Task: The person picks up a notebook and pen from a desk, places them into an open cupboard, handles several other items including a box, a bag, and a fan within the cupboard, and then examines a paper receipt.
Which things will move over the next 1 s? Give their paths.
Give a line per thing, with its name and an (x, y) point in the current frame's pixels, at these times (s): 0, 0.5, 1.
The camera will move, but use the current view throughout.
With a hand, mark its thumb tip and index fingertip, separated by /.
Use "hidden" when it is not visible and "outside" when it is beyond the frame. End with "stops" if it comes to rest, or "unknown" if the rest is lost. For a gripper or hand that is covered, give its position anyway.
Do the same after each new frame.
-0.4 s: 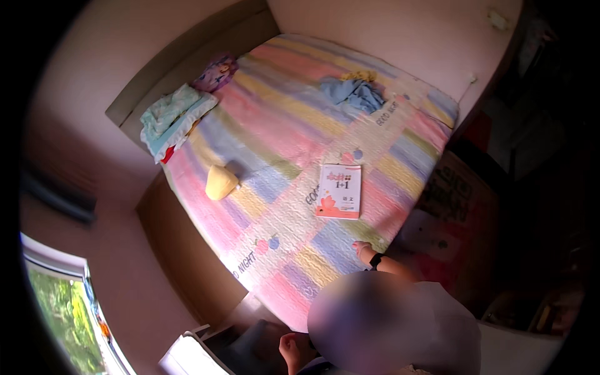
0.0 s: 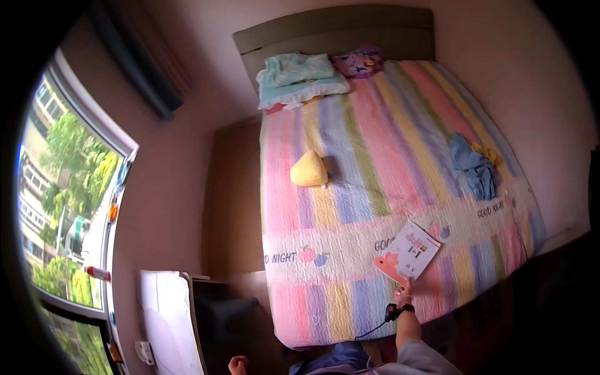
white and pink workbook: (409, 253) (378, 251) (171, 326)
left hand: (240, 358)/(244, 356) (253, 346)/(260, 342) (179, 352)/(178, 342)
right hand: (411, 275)/(405, 280) (380, 260)/(382, 260) (173, 312)/(180, 317)

